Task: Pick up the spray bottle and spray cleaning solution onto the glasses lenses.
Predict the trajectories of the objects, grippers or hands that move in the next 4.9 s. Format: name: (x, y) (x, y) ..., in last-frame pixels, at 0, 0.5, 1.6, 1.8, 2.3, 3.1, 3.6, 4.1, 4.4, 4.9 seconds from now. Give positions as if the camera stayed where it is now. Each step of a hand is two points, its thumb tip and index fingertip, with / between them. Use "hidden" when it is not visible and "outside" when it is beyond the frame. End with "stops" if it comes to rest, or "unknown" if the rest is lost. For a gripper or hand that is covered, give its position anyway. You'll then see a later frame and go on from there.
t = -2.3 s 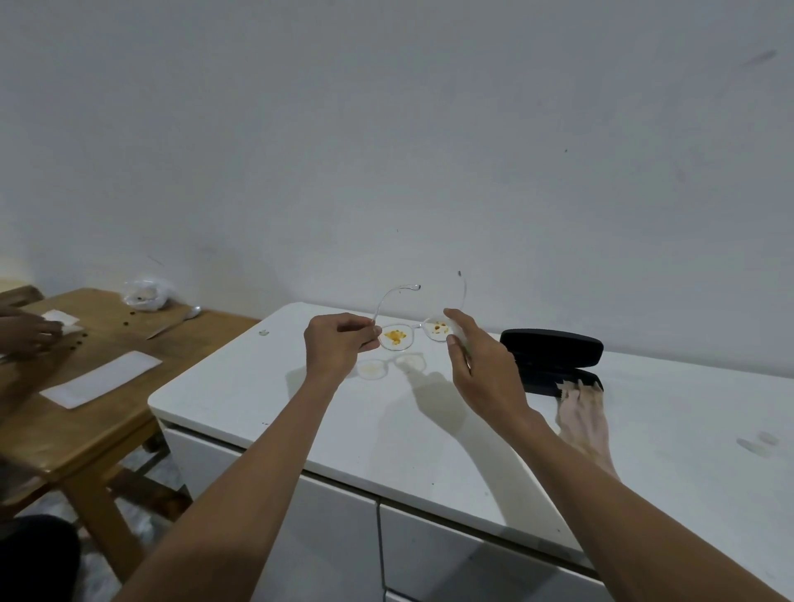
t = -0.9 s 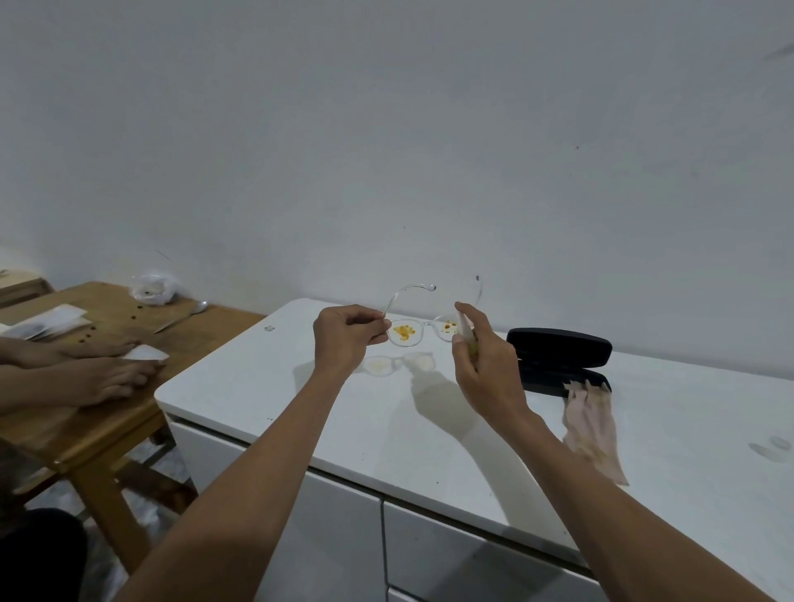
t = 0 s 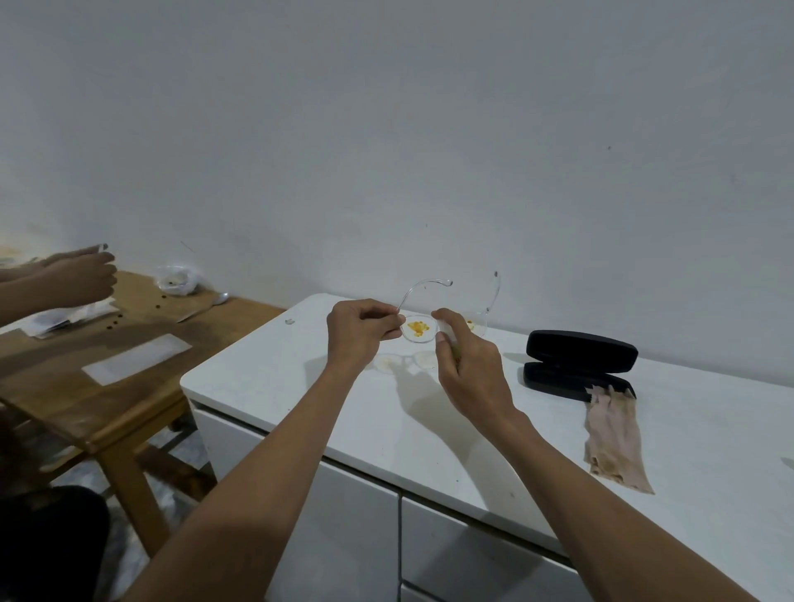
small spray bottle with green label: (450, 339) (446, 341) (448, 341) (448, 341) (442, 336) (470, 327) (488, 332) (489, 334) (494, 333) (455, 330)
clear-framed glasses: (438, 321) (431, 322) (432, 322) (432, 322) (451, 318) (436, 318) (433, 305) (443, 300) (448, 302) (452, 297)
left hand: (402, 321)/(394, 315) (400, 321)/(393, 315) (401, 321)/(394, 316) (401, 321)/(394, 315) (403, 319)/(396, 315) (392, 318)/(386, 313) (388, 307)/(384, 301) (396, 302)/(392, 295) (402, 302)/(397, 295) (405, 298)/(402, 292)
right hand: (445, 334)/(434, 313) (436, 336)/(432, 314) (440, 333)/(431, 312) (443, 336)/(433, 313) (435, 332)/(427, 305) (468, 323)/(466, 297) (492, 320)/(485, 299) (488, 315)/(481, 303) (492, 315)/(487, 300) (451, 311)/(448, 297)

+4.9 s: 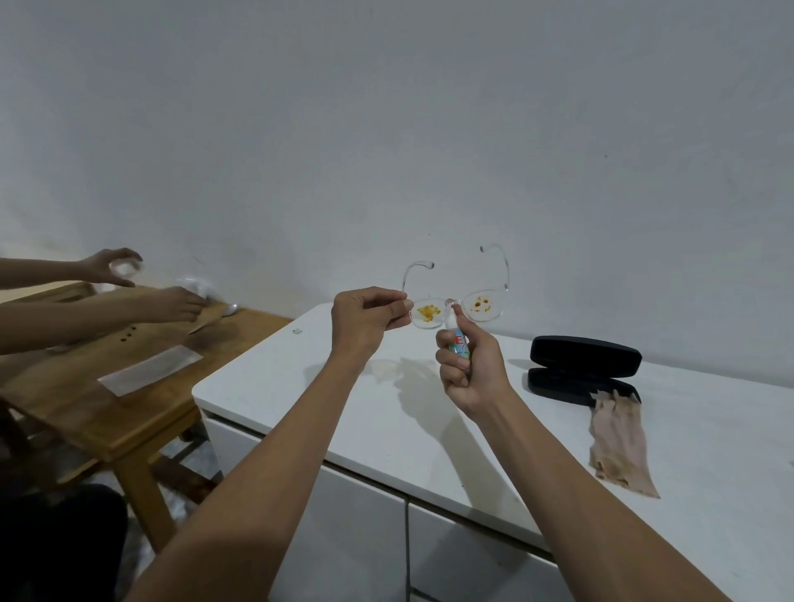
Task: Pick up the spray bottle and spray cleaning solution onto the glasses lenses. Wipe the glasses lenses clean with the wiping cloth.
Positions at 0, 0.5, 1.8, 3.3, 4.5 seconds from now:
small spray bottle with green label: (458, 338) (459, 344) outside outside outside
clear-framed glasses: (454, 305) (454, 307) (614, 348) (539, 338) (517, 331)
beige wiping cloth: (620, 444) (620, 444) (620, 444) (613, 420) (527, 348)
left hand: (409, 307)/(405, 300) (408, 309)/(404, 302) (560, 343)/(556, 335) (491, 336)/(484, 329) (467, 325)/(464, 321)
right hand: (454, 318)/(450, 305) (454, 325)/(451, 322) outside (617, 445)/(607, 452) (534, 328)/(539, 333)

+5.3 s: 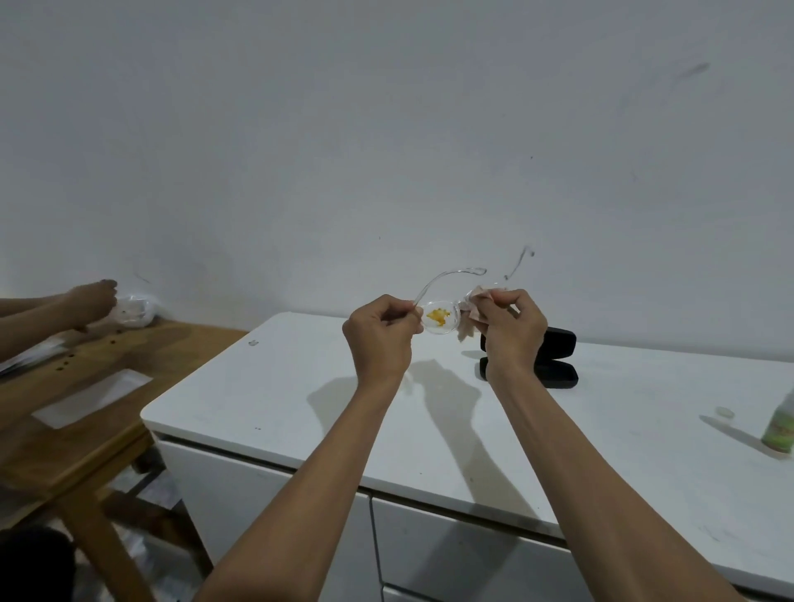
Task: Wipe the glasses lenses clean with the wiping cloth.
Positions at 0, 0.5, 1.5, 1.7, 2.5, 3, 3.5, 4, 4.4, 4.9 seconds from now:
clear-framed glasses: (459, 310) (452, 320) (461, 309) (460, 312) (471, 306) (455, 325) (468, 310) (462, 317) (470, 311) (468, 327)
beige wiping cloth: (470, 315) (486, 330) (480, 317) (483, 317) (486, 309) (473, 345) (480, 309) (480, 327) (482, 314) (494, 337)
left hand: (411, 317)/(416, 315) (403, 322)/(401, 320) (413, 318)/(411, 322) (412, 321)/(412, 323) (428, 320)/(429, 323) (403, 329)/(402, 332) (424, 321)/(422, 327) (417, 328)/(416, 333) (427, 323)/(427, 328) (421, 334)/(420, 332)
right hand: (476, 305)/(485, 306) (491, 318)/(504, 322) (484, 296)/(482, 308) (501, 300)/(480, 303) (495, 295)/(501, 285) (483, 328)/(474, 325) (488, 293)/(489, 285) (490, 301)/(495, 311) (491, 298)/(492, 294) (502, 317)/(497, 311)

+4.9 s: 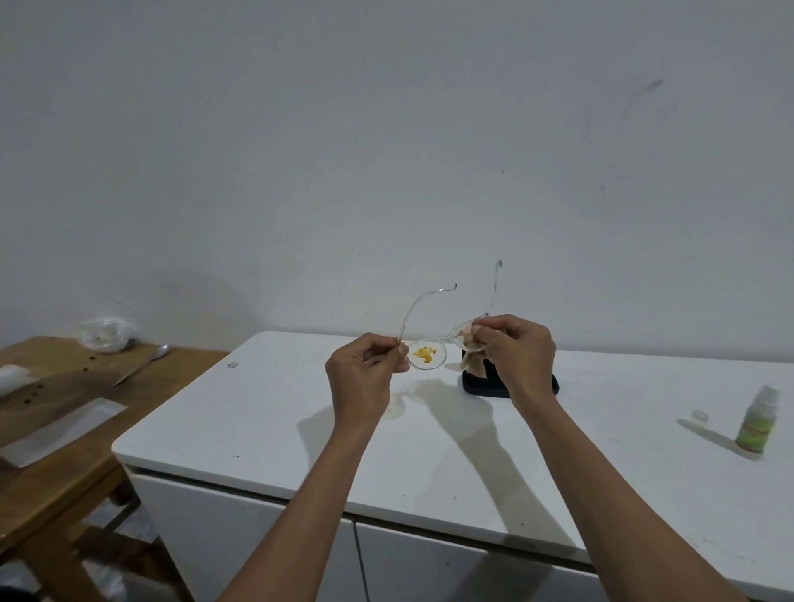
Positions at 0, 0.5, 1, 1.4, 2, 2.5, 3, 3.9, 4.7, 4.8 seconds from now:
clear-framed glasses: (447, 343) (453, 340) (452, 345) (437, 339) (429, 327) (447, 322) (443, 321) (449, 319) (443, 317) (439, 322)
beige wiping cloth: (473, 351) (465, 349) (472, 354) (450, 358) (458, 355) (416, 354) (418, 361) (415, 349) (408, 354) (403, 360)
left hand: (400, 351)/(399, 350) (409, 347)/(407, 348) (403, 354)/(403, 354) (388, 339)/(387, 338) (382, 333)/(381, 332) (400, 331)/(397, 332) (395, 336)/(392, 336) (402, 333)/(401, 332) (395, 335)/(397, 334) (390, 335)/(391, 334)
right hand: (480, 331)/(474, 325) (466, 334)/(464, 331) (482, 341)/(480, 342) (459, 341)/(453, 337) (469, 338)/(464, 340) (419, 333)/(418, 330) (423, 340)/(422, 347) (425, 337)/(422, 326) (418, 338)/(411, 332) (412, 350)/(402, 344)

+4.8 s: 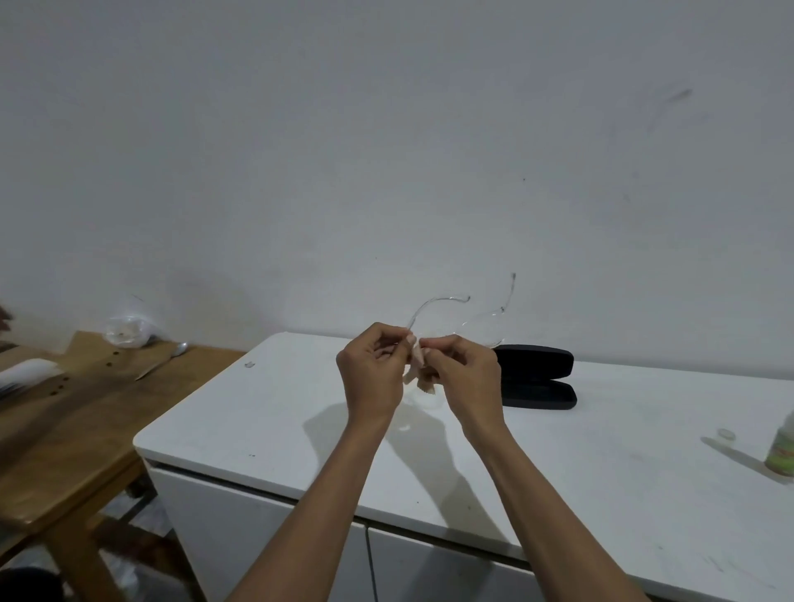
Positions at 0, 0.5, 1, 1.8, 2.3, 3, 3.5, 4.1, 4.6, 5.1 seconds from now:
clear-framed glasses: (458, 329) (468, 316) (457, 322) (470, 311) (470, 307) (462, 307) (441, 332) (359, 356) (357, 386) (381, 385)
beige wiping cloth: (421, 366) (442, 347) (439, 358) (446, 349) (441, 350) (439, 351) (426, 368) (484, 371) (482, 375) (497, 362)
left hand: (408, 340)/(409, 340) (432, 343)/(427, 345) (414, 338)/(411, 339) (427, 332)/(424, 334) (427, 333)/(428, 335) (428, 335)/(426, 338) (397, 338)/(393, 343) (329, 378)/(328, 373) (317, 396)/(319, 391) (373, 360)/(375, 340)
right hand: (430, 357)/(420, 350) (457, 336)/(454, 327) (452, 346)/(444, 337) (455, 337)/(451, 328) (444, 338)/(440, 333) (437, 333)/(433, 328) (435, 359)/(427, 360) (494, 363)/(486, 366) (492, 365)/(486, 373) (511, 351)/(502, 352)

